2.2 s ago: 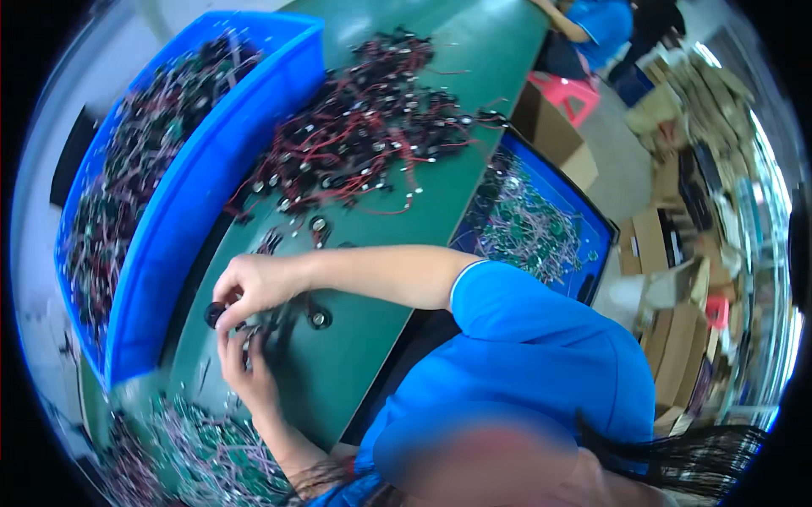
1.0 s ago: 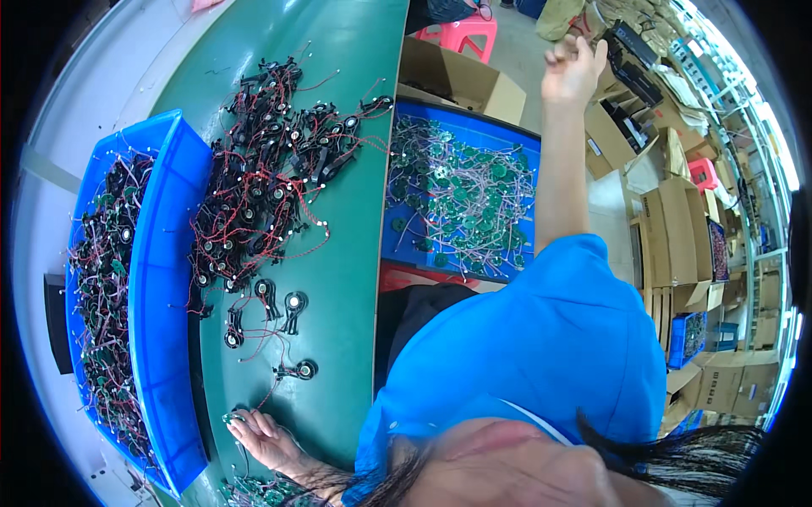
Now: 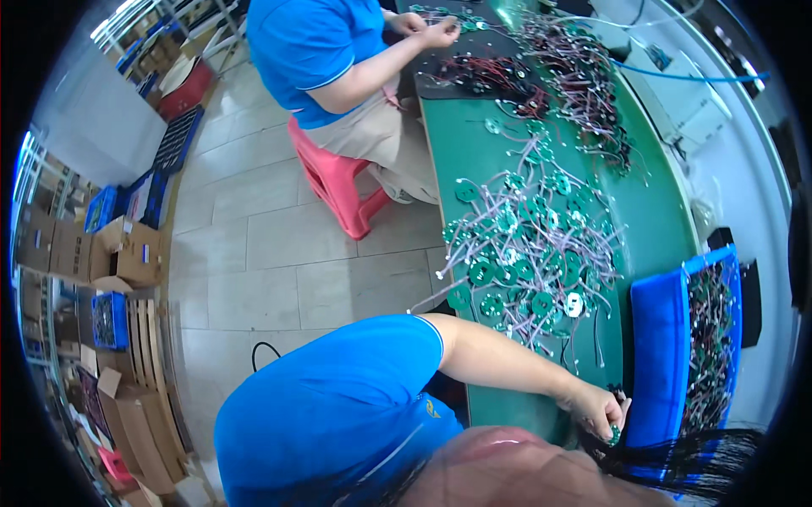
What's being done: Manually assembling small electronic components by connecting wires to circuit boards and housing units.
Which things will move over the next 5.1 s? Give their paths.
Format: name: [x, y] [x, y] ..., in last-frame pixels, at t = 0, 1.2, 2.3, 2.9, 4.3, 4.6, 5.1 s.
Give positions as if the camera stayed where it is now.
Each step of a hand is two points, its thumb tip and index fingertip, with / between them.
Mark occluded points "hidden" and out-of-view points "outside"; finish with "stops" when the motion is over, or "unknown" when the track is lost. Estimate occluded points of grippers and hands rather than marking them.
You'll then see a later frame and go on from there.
round green circuit board with ribbon wire: [614, 435] hidden [617, 390] stops
black speaker housing with red wire: [617, 395] [622, 428] [643, 431] [616, 447] [624, 432] [622, 426] [616, 427]
left hand: [603, 440]/[605, 435] [266, 277]/[266, 271] [612, 387]/[612, 384] [604, 389]/[605, 385] [609, 397]/[614, 394] [615, 396]/[614, 397] [612, 395]/[623, 391]
right hand: [632, 411]/[620, 398] [633, 425]/[630, 413] [640, 418]/[642, 402] [627, 449]/[628, 435] [620, 422]/[629, 415] [616, 414]/[630, 413] [616, 416]/[625, 415]

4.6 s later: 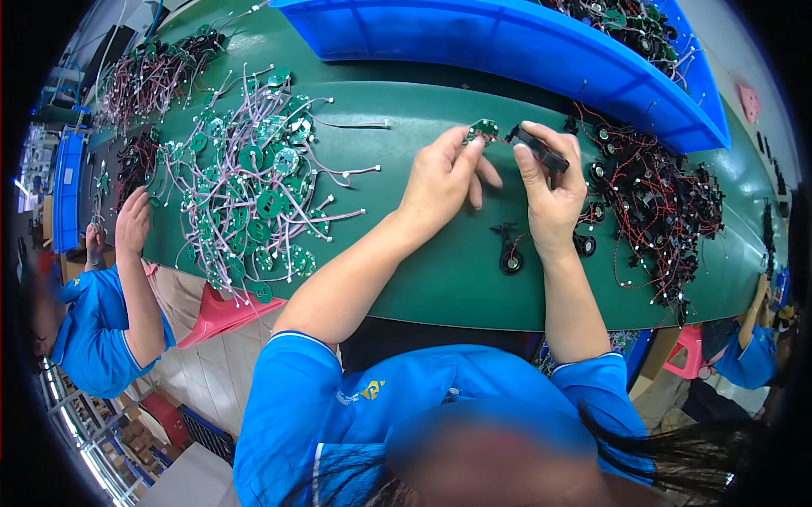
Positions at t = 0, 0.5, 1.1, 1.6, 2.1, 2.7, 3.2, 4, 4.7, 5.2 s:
round green circuit board with ribbon wire: [483, 131] [481, 131] [492, 142] [486, 150] [484, 142] [503, 132] [446, 126] [484, 146] [474, 163] [493, 173]
black speaker housing with red wire: [543, 151] [539, 162] [542, 164] [528, 171] [525, 164] [545, 142] [489, 130] [520, 164] [511, 173] [524, 194]
left hand: [483, 149]/[493, 143] [483, 150]/[489, 125] [488, 171]/[496, 138] [488, 169]/[496, 146] [491, 160]/[500, 133] [500, 151]/[511, 122] [462, 146]/[460, 116] [484, 165]/[489, 145] [469, 183]/[473, 152] [490, 204]/[490, 165]
right hand: [516, 156]/[528, 129] [518, 157]/[526, 138] [525, 155]/[526, 145] [509, 157]/[513, 156] [508, 154]/[512, 153] [523, 135]/[523, 140] [479, 128]/[479, 131] [503, 155]/[505, 154] [491, 164]/[494, 164] [506, 186]/[503, 178]

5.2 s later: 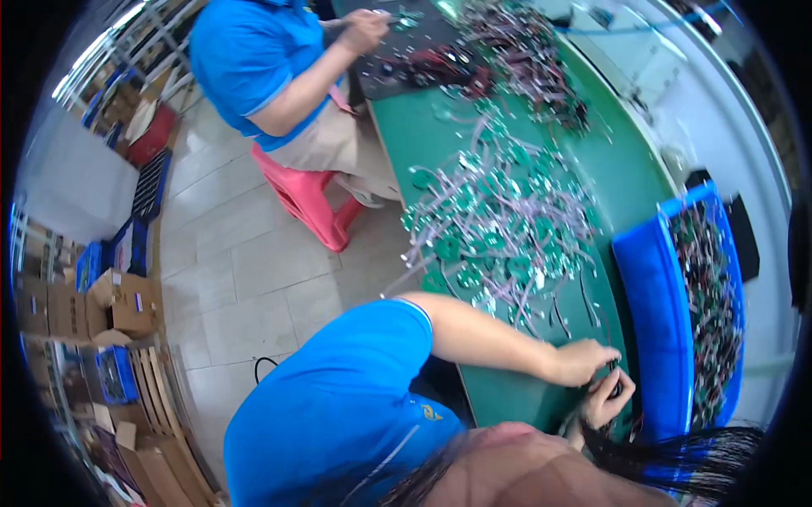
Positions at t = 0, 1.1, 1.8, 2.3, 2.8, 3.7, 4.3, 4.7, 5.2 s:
round green circuit board with ribbon wire: [612, 364] [619, 315] [618, 317] [618, 321] [617, 322] [618, 327] [619, 320] [619, 326] [620, 305]
black speaker housing with red wire: [614, 387] [629, 346] [629, 343] [629, 345] [630, 344] [621, 351] [638, 330] [633, 345] [633, 297]
left hand: [594, 374]/[613, 359] [613, 324]/[618, 315] [608, 326]/[620, 314] [605, 330]/[620, 318] [605, 332]/[620, 318] [609, 333]/[618, 328] [610, 325]/[609, 322] [615, 328]/[610, 324] [622, 295]/[607, 308]
right hand: [614, 375]/[613, 371] [630, 333]/[627, 333] [630, 331]/[626, 330] [627, 331]/[625, 333] [628, 330]/[625, 333] [623, 334]/[630, 337] [620, 330]/[631, 322] [619, 334]/[620, 320] [618, 335]/[618, 324]

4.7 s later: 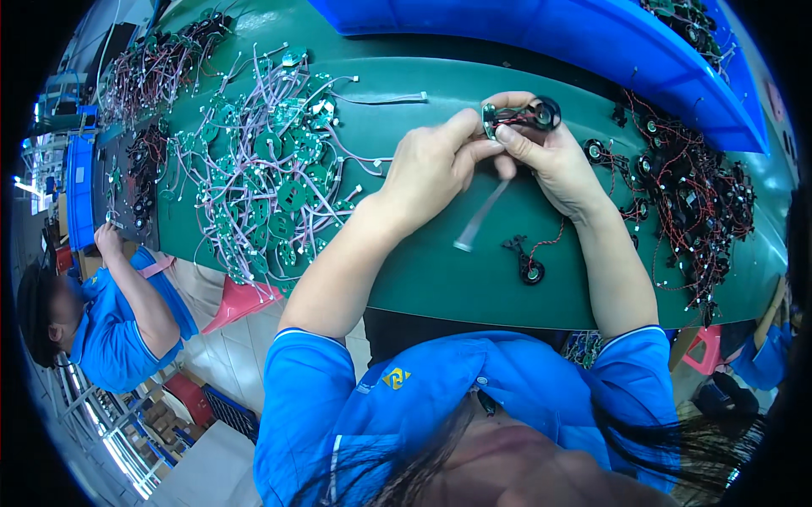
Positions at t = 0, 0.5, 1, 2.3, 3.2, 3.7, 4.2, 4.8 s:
round green circuit board with ribbon wire: [490, 122] [452, 108] [440, 90] [445, 110] [466, 142] [472, 149] [475, 130] [467, 125]
black speaker housing with red wire: [539, 114] [454, 77] [438, 54] [434, 84] [470, 102] [481, 114] [481, 89] [473, 92]
left hand: [487, 133]/[478, 135] [436, 99]/[445, 130] [421, 80]/[434, 110] [430, 100]/[434, 122] [454, 119]/[456, 145] [462, 126]/[460, 152] [459, 107]/[469, 138] [444, 102]/[458, 120]
right hand: [500, 134]/[484, 113] [503, 131]/[488, 118] [507, 127]/[500, 125] [507, 134]/[497, 147] [510, 120]/[508, 118] [499, 128]/[505, 128] [492, 127]/[495, 125] [481, 146]/[482, 143]

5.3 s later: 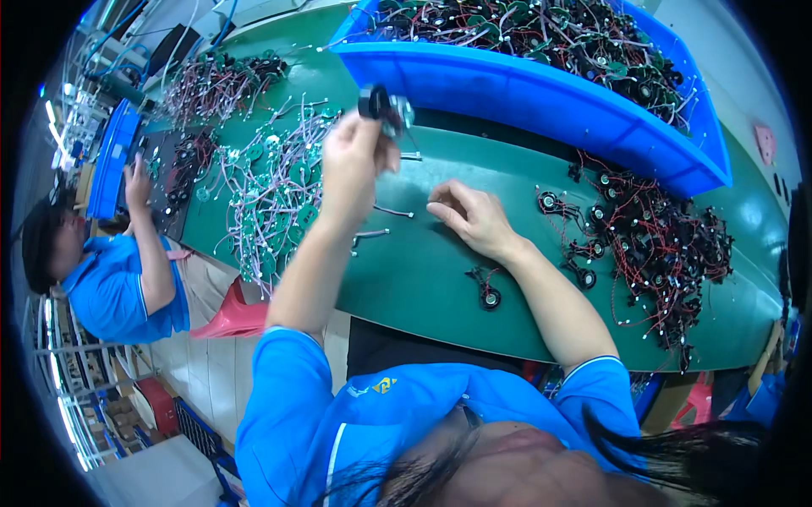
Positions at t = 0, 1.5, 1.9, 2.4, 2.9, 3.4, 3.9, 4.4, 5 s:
black speaker housing with red wire: [488, 294] [488, 294] [488, 294] [476, 257] [528, 142] [566, 163] [545, 161] [520, 171] [501, 176]
round green circuit board with ribbon wire: hidden hidden hidden [432, 138] [429, 141] [452, 163] [460, 175] [456, 170] [452, 165]
left hand: [375, 110]/[391, 116] [325, 105]/[321, 107] [256, 25]/[263, 24] [415, 139]/[423, 138] [415, 142]/[421, 140] [441, 168]/[442, 160] [453, 183]/[454, 175] [449, 179]/[452, 161] [449, 178]/[454, 158]
right hand: [433, 209]/[439, 209] [443, 209]/[448, 213] [466, 169]/[462, 175] [488, 291]/[478, 274] [498, 157]/[501, 152] [524, 157]/[537, 144] [508, 160]/[521, 148] [487, 172]/[502, 156] [479, 167]/[488, 160]

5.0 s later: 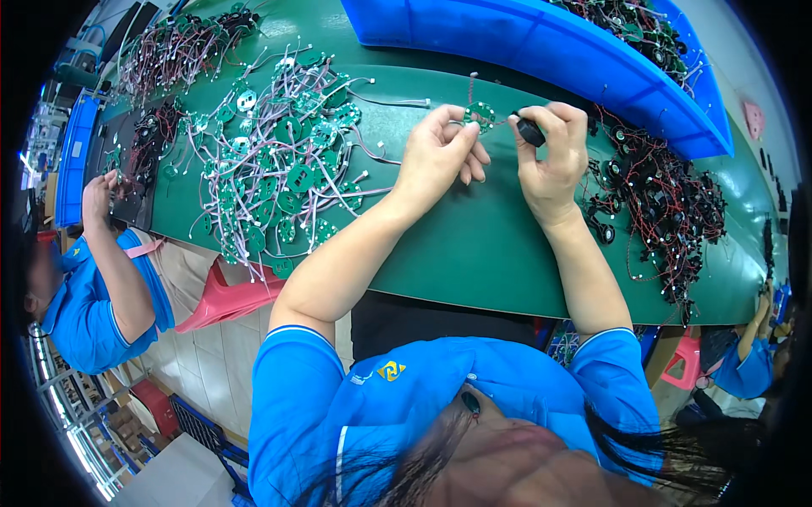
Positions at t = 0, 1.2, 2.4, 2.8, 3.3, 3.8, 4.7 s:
black speaker housing with red wire: [529, 131] [506, 151] [519, 135] [524, 135] [524, 142] [511, 118] [487, 161]
left hand: [479, 133]/[479, 111] [481, 136]/[485, 114] [475, 147]/[483, 117] [477, 152]/[486, 118] [479, 156]/[485, 123] [474, 130]/[473, 115] [463, 134]/[455, 145]
right hand: [517, 122]/[532, 114] [489, 132]/[507, 128] [499, 121]/[502, 127] [501, 122]/[508, 129] [499, 128]/[508, 130] [488, 129]/[490, 123] [496, 130]/[494, 128]

